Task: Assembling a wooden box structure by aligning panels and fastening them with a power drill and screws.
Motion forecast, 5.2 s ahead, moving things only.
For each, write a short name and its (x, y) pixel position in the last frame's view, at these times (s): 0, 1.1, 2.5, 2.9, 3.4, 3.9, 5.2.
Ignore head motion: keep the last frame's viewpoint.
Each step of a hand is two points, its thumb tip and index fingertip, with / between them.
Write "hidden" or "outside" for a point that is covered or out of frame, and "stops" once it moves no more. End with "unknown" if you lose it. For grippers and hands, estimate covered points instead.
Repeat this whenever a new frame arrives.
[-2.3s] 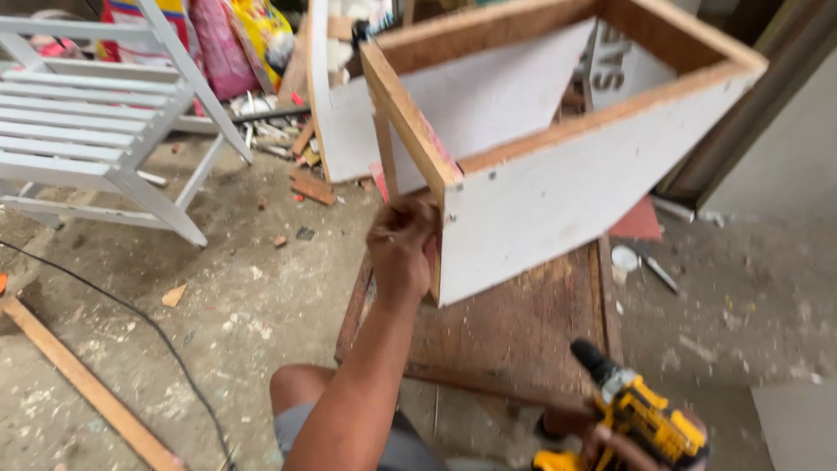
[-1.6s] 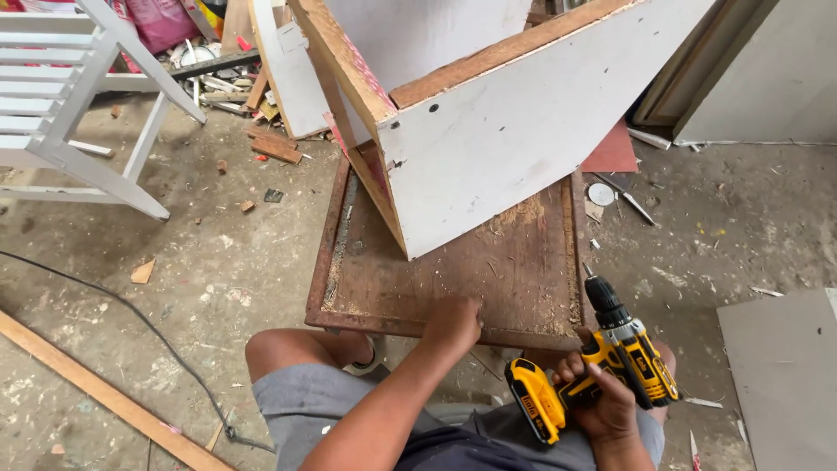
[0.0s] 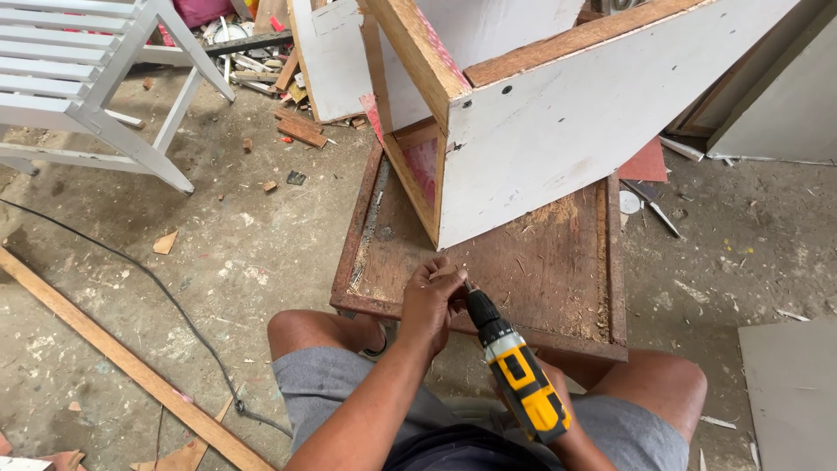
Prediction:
wooden box frame with white and red panels: (530, 105) (530, 105) (533, 94) (532, 93) (533, 88) (534, 95) (545, 88)
yellow and black cordless drill: (523, 377) (486, 344) (476, 347) (477, 347) (479, 344) (480, 347) (483, 335)
small dark screw: (464, 273) (452, 245) stops
left hand: (459, 272)/(443, 261) (452, 248)/(416, 226) (451, 241)/(435, 241) (451, 243)/(435, 242) (451, 242)/(435, 238) (433, 250)/(436, 238) (442, 252)/(422, 219)
right hand: (486, 440)/(493, 432) (454, 349)/(459, 323) (444, 347)/(450, 329) (441, 348)/(447, 330) (442, 346)/(449, 330) (443, 344)/(451, 330) (449, 338)/(456, 308)

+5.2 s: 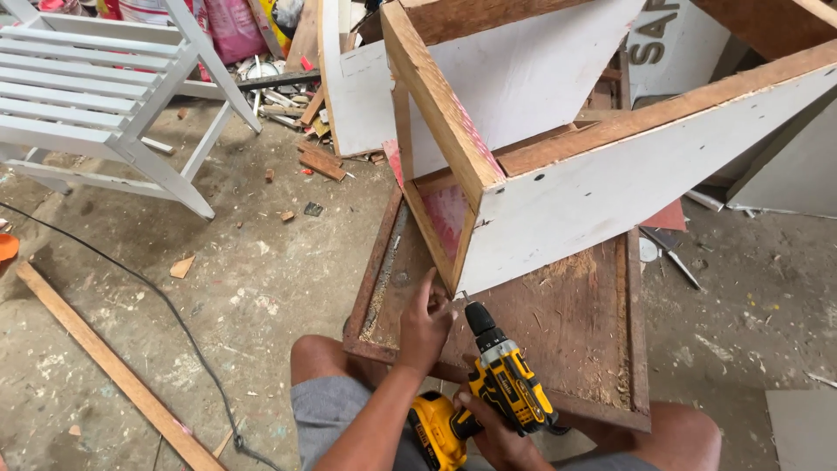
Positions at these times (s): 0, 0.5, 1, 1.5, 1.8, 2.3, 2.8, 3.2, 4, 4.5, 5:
yellow and black cordless drill: (497, 390) (616, 407) (638, 401) (636, 401) (633, 401) (635, 402) (630, 398) (665, 377) (592, 363) stops
left hand: (458, 300)/(438, 264) (469, 294)/(466, 272) (467, 291)/(455, 278) (443, 204)/(455, 238) (453, 194)/(461, 167) (492, 219)/(485, 217) (490, 236)/(482, 222) (488, 230)/(478, 213) (485, 236)/(475, 206) (486, 229)/(467, 198) (485, 236)/(470, 205)
right hand: (461, 391)/(469, 357) (574, 405)/(569, 362) (616, 399)/(595, 362) (613, 393)/(594, 362) (613, 393)/(593, 362) (613, 392)/(593, 362) (613, 391)/(593, 362) (631, 370)/(625, 348) (589, 388)/(603, 336) (627, 311)/(647, 276) (503, 132)/(539, 71)

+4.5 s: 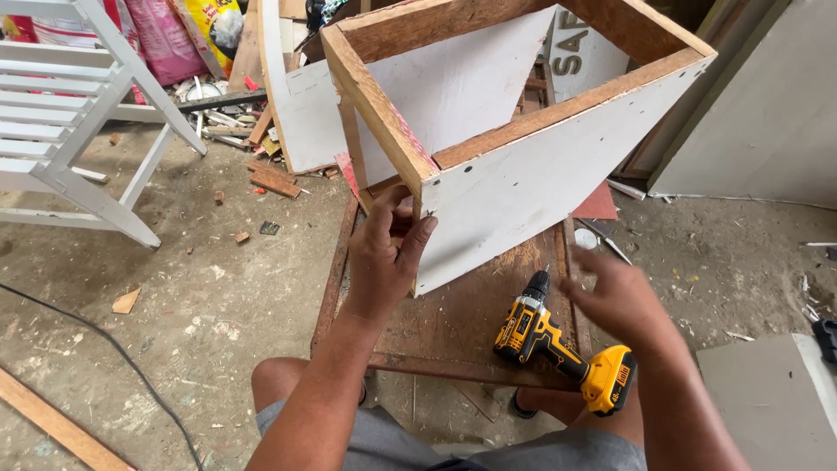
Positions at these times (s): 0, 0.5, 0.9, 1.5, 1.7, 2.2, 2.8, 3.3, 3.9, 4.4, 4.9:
wooden box frame with white and red panels: (494, 147) (495, 147) (495, 136) (506, 150) (474, 151) (482, 140) (476, 158) (479, 167) (479, 166) (474, 164) (477, 141)
yellow and black cordless drill: (545, 340) (545, 340) (545, 340) (545, 340) (545, 340) (545, 340) (545, 340) (562, 329) (552, 329) stops
left hand: (430, 216)/(411, 190) (430, 223)/(414, 197) (387, 234)/(381, 246) (392, 228)/(380, 233) (374, 215)/(361, 212) (402, 223)/(371, 203) (412, 242)/(370, 226) (405, 297)/(373, 278) (422, 278)/(371, 268) (470, 294)/(483, 258) (477, 250)/(491, 235)
right hand: (557, 280)/(571, 250) (431, 128)/(456, 79) (400, 135)/(387, 119) (472, 189)/(465, 100) (559, 211)/(552, 105) (653, 217)/(629, 246) (634, 249)/(599, 257) (543, 352)/(562, 328) (545, 359)/(555, 313) stops

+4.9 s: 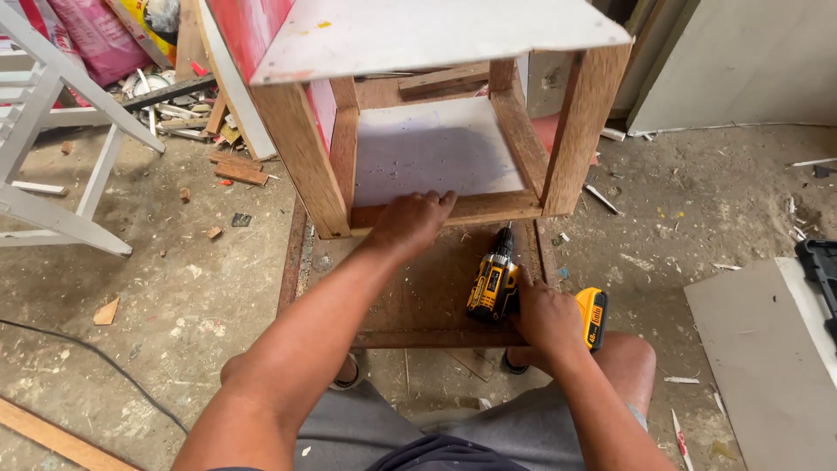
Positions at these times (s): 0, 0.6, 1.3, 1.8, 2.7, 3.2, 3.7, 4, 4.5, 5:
wooden box frame with white and red panels: (425, 98) (431, 62) (431, 76) (434, 77) (428, 44) (429, 46) stops
left hand: (435, 216)/(449, 198) (432, 159)/(443, 159) (433, 186)/(457, 156) (433, 185)/(457, 156) (431, 142)/(457, 117) (432, 145)/(457, 122) (432, 146)/(457, 122) (430, 147)/(458, 124) (429, 150)/(456, 129) (429, 151)/(455, 133)

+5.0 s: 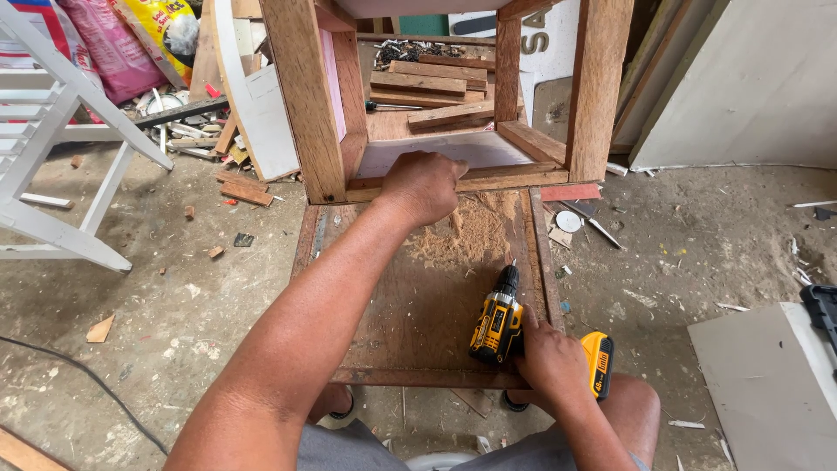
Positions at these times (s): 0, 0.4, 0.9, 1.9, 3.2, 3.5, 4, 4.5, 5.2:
left hand: (439, 191)/(465, 173) (440, 195)/(467, 173) (438, 196)/(467, 174) (440, 203)/(459, 188) (437, 197)/(465, 179) (437, 198)/(465, 182) (437, 199)/(465, 181) (436, 200)/(465, 182) (441, 209)/(457, 197)

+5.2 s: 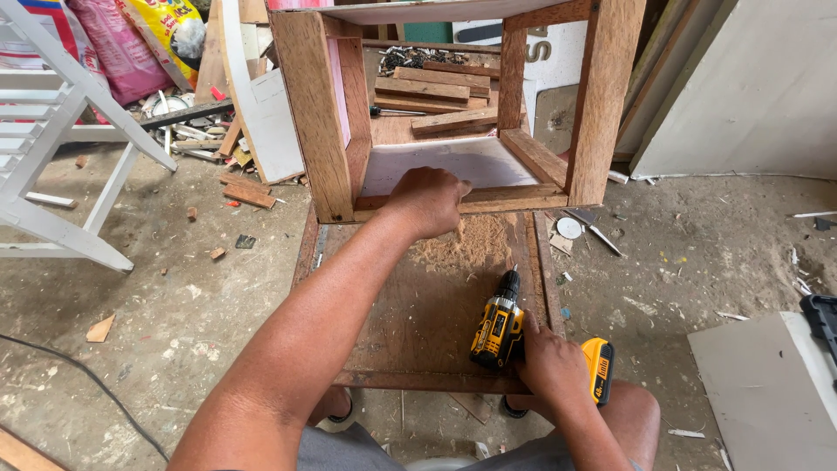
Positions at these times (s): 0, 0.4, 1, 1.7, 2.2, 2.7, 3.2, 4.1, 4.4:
wooden box frame with white and red panels: (451, 109) (452, 112) (453, 117) (454, 121) (454, 124) (454, 129) (453, 135) (438, 164) (440, 165)
left hand: (444, 214)/(460, 202) (438, 213)/(467, 196) (437, 216)/(468, 197) (437, 221)/(469, 202) (436, 224)/(469, 202) (436, 229)/(471, 206) (438, 238)/(474, 213) (437, 288)/(453, 266) (442, 289)/(453, 268)

